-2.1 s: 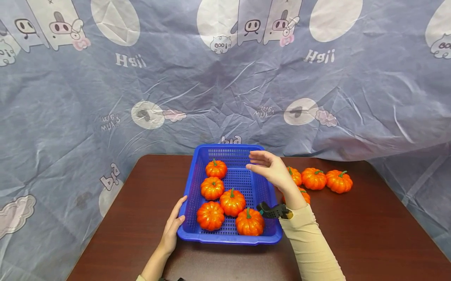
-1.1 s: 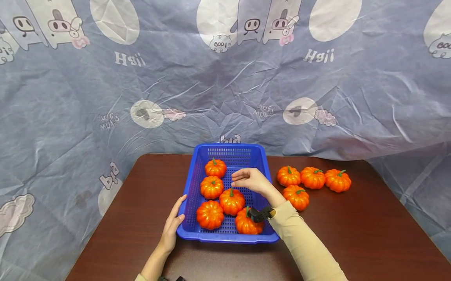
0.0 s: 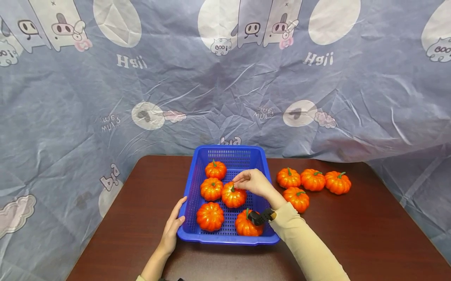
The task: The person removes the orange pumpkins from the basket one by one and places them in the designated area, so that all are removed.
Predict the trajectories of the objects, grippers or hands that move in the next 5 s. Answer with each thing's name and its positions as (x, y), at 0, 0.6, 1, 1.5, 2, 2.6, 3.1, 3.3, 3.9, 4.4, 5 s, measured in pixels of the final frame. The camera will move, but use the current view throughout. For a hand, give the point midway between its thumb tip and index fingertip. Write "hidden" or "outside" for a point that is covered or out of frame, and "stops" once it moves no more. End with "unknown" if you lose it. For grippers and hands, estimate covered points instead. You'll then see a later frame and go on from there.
small orange pumpkin: (234, 195) (251, 184) (275, 178) (299, 180) (319, 185) (325, 196) (322, 201) stops
right hand: (239, 185) (259, 172) (289, 165) (316, 170) (337, 178) (343, 189) (340, 194) (340, 195) (346, 187) (331, 162) (283, 155)

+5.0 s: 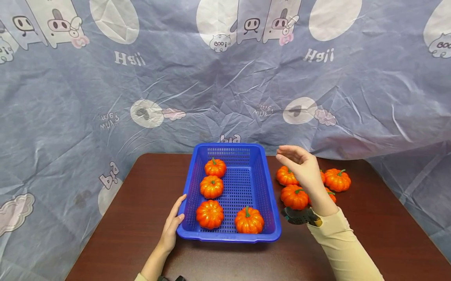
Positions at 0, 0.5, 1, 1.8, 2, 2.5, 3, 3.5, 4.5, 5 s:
small orange pumpkin: (249, 221) (249, 221) (249, 221) (248, 221) (248, 222) (244, 219) (241, 206) (255, 182) (306, 173) (333, 181)
right hand: (283, 153) (251, 177) (245, 193) (245, 212) (248, 212) (247, 207) (247, 192) (267, 170) (326, 165) (354, 173)

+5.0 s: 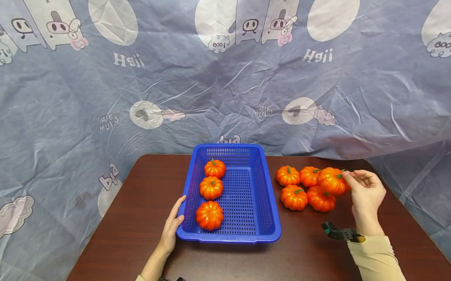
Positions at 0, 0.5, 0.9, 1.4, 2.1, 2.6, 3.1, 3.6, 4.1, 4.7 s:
small orange pumpkin: (333, 181) (348, 189) (350, 194) (349, 199) stops
right hand: (353, 173) (370, 181) (372, 186) (369, 190) (370, 184) (350, 163) (315, 150) (283, 152) (252, 164) (221, 186)

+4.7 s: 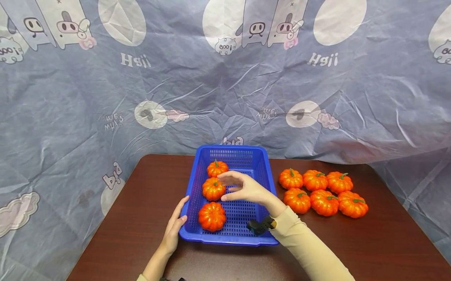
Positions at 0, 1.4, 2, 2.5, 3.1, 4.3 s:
small orange pumpkin: (212, 217) (209, 220) (209, 221) (210, 204) (236, 175) (299, 190)
right hand: (225, 188) (217, 216) (218, 216) (219, 199) (247, 172) (313, 187)

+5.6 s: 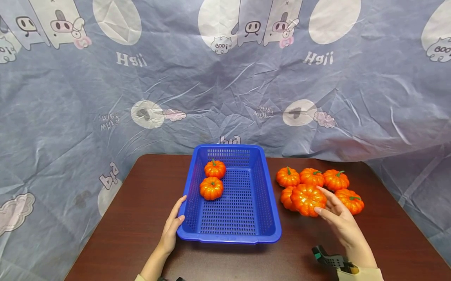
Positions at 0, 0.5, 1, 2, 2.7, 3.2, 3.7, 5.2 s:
small orange pumpkin: (308, 200) (309, 200) (307, 203) (309, 208) (305, 213) (302, 220) (300, 223) (299, 224)
right hand: (323, 197) (323, 197) (319, 201) (318, 200) (317, 201) (313, 207) (310, 212) (307, 210)

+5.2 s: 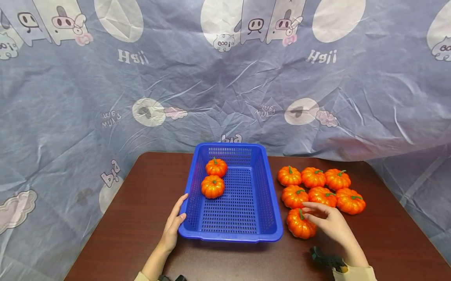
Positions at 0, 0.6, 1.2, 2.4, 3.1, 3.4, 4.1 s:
small orange pumpkin: (213, 187) (213, 187) (213, 187) (213, 187) (212, 188) (212, 190) (233, 172)
right hand: (309, 210) (294, 176) (259, 155) (217, 176) (219, 186) (219, 188) (241, 170)

